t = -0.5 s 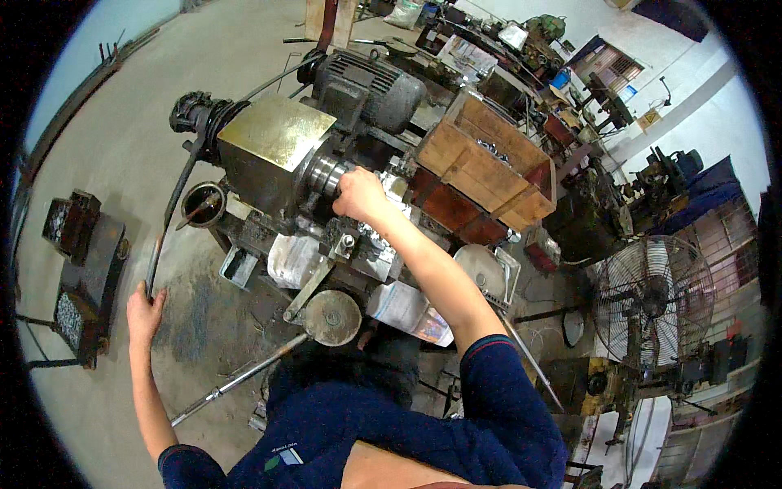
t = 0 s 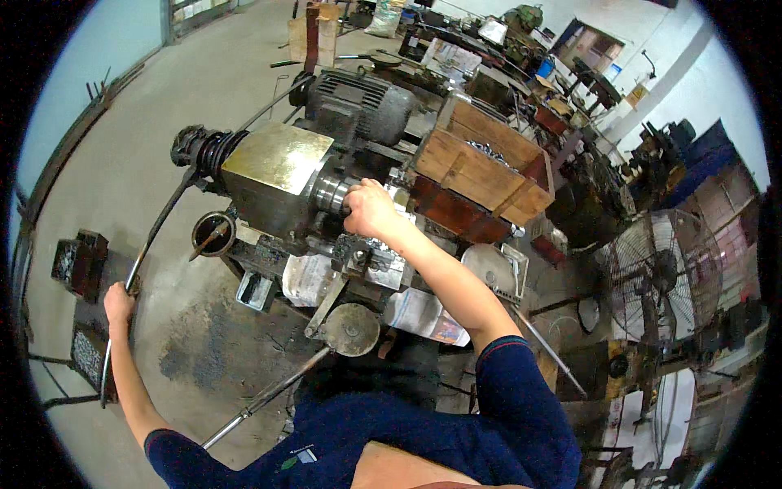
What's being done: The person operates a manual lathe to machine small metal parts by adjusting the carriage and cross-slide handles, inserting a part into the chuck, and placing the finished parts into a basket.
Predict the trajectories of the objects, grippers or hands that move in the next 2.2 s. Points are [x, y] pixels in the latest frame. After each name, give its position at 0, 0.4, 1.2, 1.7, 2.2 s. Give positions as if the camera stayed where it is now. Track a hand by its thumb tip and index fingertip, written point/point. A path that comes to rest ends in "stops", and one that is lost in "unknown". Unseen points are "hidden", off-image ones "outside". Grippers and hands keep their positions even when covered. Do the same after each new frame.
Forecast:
long curved metal clamping lever: [143, 251] [164, 252] stops
steel carriage feed lever: [549, 350] [549, 350] [512, 357] [487, 381] [540, 348]
lathe carriage with tool block: [378, 254] [378, 254] [369, 236] [372, 234] [365, 238]
left hand: [127, 292]/[123, 285] [241, 302]/[232, 291] [279, 356]/[278, 341] [308, 374]/[297, 368] [245, 306]/[241, 297]
right hand: [355, 222]/[356, 211] [476, 297]/[477, 278] [513, 392]/[520, 392] [472, 411]/[479, 411] [540, 359]/[550, 358]

